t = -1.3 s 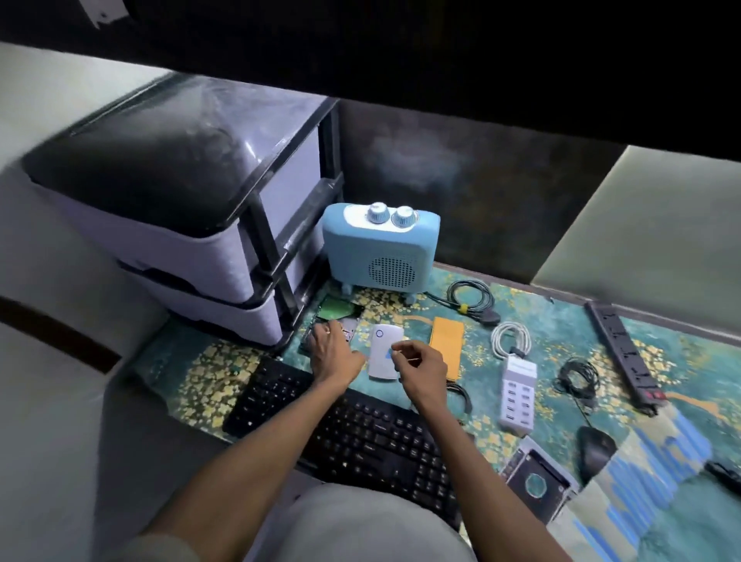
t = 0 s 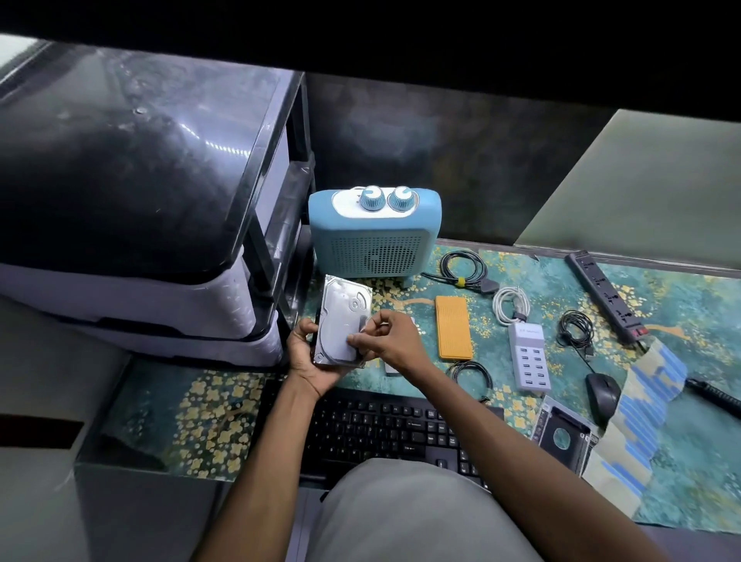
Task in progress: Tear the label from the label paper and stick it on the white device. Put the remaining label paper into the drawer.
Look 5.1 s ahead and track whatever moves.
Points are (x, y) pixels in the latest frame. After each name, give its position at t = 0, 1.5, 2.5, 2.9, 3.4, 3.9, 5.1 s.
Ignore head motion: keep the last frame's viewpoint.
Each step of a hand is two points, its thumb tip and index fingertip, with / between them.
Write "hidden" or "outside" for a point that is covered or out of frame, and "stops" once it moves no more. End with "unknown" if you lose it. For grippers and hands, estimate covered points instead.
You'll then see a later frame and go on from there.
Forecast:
label paper with blue strips: (636, 426) (636, 426) (623, 418) (598, 423) (525, 439) (442, 476) (33, 476)
lavender plastic drawer: (156, 299) (156, 299) (156, 299) (156, 299) (156, 299) (156, 299) outside
left hand: (327, 325)/(360, 309) (512, 374)/(513, 362) (625, 406)/(631, 392) (600, 397)/(586, 394) (516, 426)/(528, 416) (449, 473)/(425, 427) outside/(58, 398)
right hand: (352, 342)/(369, 336) (571, 403)/(586, 417) (649, 403)/(649, 389) (615, 399)/(616, 378) (550, 428)/(555, 422) (491, 435)/(482, 425) (75, 452)/(55, 435)

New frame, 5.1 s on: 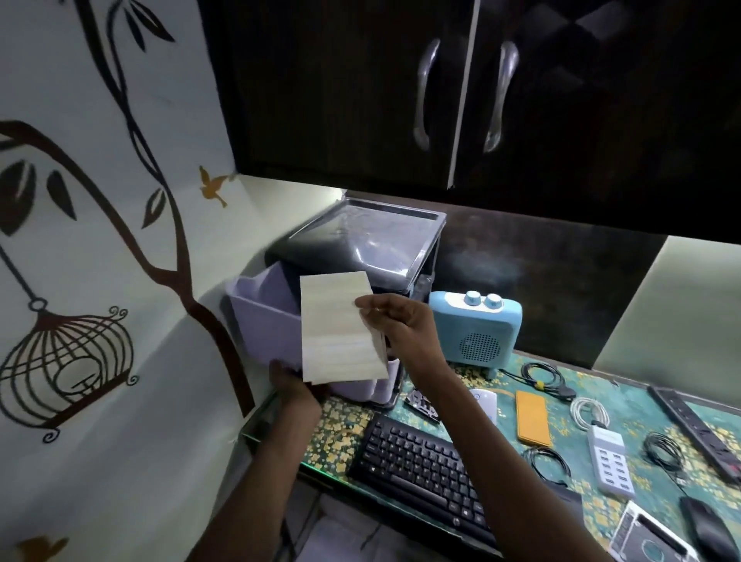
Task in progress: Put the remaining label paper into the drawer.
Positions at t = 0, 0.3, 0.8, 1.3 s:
label paper with blue strips: (340, 328) (316, 324) hidden hidden
lavender plastic drawer: (280, 320) (289, 349) (331, 307) (331, 296)
left hand: (279, 354)/(302, 344) (246, 380)/(269, 370) (332, 311)/(321, 309) (423, 272)/(422, 264)
right hand: (365, 316)/(360, 309) (323, 303)/(329, 314) (405, 289)/(402, 306) (478, 286)/(472, 298)

